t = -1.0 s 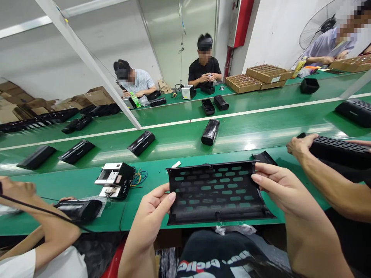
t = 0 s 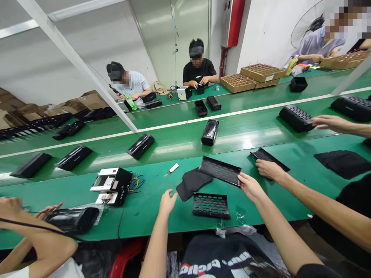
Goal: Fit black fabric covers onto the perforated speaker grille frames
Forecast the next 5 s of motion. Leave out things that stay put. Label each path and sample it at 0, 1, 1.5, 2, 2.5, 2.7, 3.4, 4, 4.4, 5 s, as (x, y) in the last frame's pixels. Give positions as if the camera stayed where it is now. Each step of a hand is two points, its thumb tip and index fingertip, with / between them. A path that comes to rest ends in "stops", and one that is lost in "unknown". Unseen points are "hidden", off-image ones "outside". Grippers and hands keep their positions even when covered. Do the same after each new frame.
black perforated grille frame: (220, 171) (245, 166) stops
black fabric cover: hidden hidden (200, 184) (211, 173) (229, 174) (221, 180) (212, 202) (238, 196) (218, 209) (220, 207)
black fabric cover: (186, 189) (183, 180) (193, 184) (187, 184) (185, 201) (178, 202) (182, 203) stops
left hand: (176, 193)/(173, 190) (180, 180)/(179, 179) (199, 187)/(197, 183) (181, 187)/(181, 187) (177, 201)/(171, 199) (193, 192)/(186, 186) (206, 200)/(206, 194) (201, 215)/(196, 210) unknown
right hand: (236, 176)/(236, 175) (250, 172)/(253, 169) (198, 191)/(202, 193) (225, 172)/(224, 175) (237, 169)/(239, 171) (232, 174)/(229, 172) (222, 192)/(221, 183) (241, 188)/(245, 176) (210, 215)/(205, 198) (231, 203)/(234, 201)

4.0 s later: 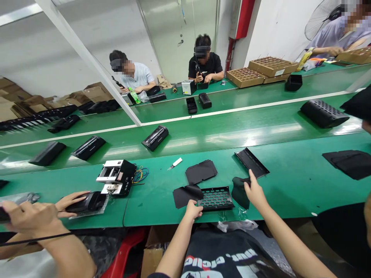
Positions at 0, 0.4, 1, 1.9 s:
black perforated grille frame: (214, 199) (219, 196) (219, 196) (221, 191)
black fabric cover: (241, 192) (220, 203) (222, 201) (221, 193)
right hand: (245, 183)/(249, 172) (211, 209)/(208, 192) (233, 198)/(236, 196) (234, 184)/(240, 191)

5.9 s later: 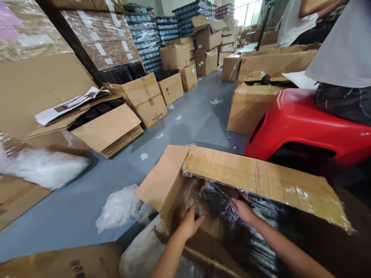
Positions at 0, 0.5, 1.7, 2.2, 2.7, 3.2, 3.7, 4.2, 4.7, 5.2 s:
black perforated grille frame: (225, 204) (220, 220) (214, 219) (213, 217) (216, 219) (216, 219) (216, 219) hidden hidden hidden
clear plastic bag: (220, 202) (215, 214) (208, 210) (196, 195) (198, 207) (197, 205) (199, 221) hidden hidden hidden
black perforated grille frame: hidden hidden (225, 200) (225, 200) (223, 198) (218, 200) (211, 202) (215, 211) (216, 216) (203, 200)
clear plastic bag: hidden hidden (225, 198) (225, 198) (223, 197) (217, 199) (209, 201) (213, 212) (199, 206) (189, 196)
left hand: (202, 214)/(198, 206) (193, 197)/(196, 204) (197, 196)/(198, 202) (183, 189)/(186, 193) (190, 198)/(190, 200) (202, 207)/(199, 201) (195, 202)/(196, 198) (194, 201)/(196, 203) (188, 196)/(189, 199) (176, 195)/(175, 200)

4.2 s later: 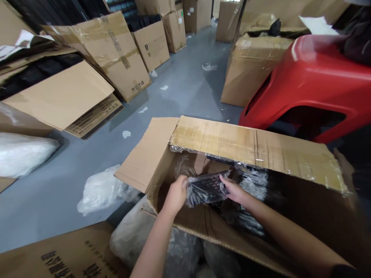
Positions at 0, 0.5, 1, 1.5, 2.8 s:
black perforated grille frame: (207, 188) (207, 191) (193, 177) hidden hidden
clear plastic bag: (204, 189) (189, 186) (176, 177) (175, 178) (185, 182)
left hand: (183, 181)/(186, 182) (176, 176)/(177, 179) (160, 177)/(159, 183) (170, 185)/(169, 185) (195, 185)/(189, 171)
right hand: (220, 178)/(218, 183) (208, 193)/(208, 186) (188, 192)/(189, 185) unknown

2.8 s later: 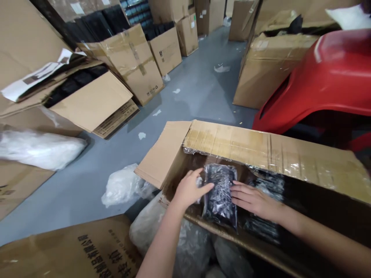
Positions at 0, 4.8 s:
left hand: (208, 186)/(202, 173) (258, 222)/(254, 225)
right hand: (238, 202)/(228, 202) outside

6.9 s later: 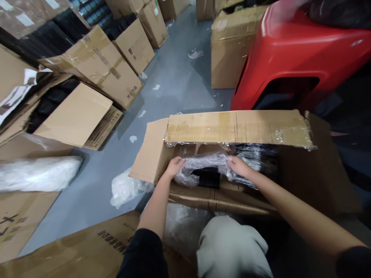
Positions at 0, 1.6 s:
clear plastic bag: (205, 164) (269, 164)
left hand: (184, 159)/(182, 163) (225, 175)/(228, 168)
right hand: (227, 161)/(225, 165) (242, 167)/(237, 170)

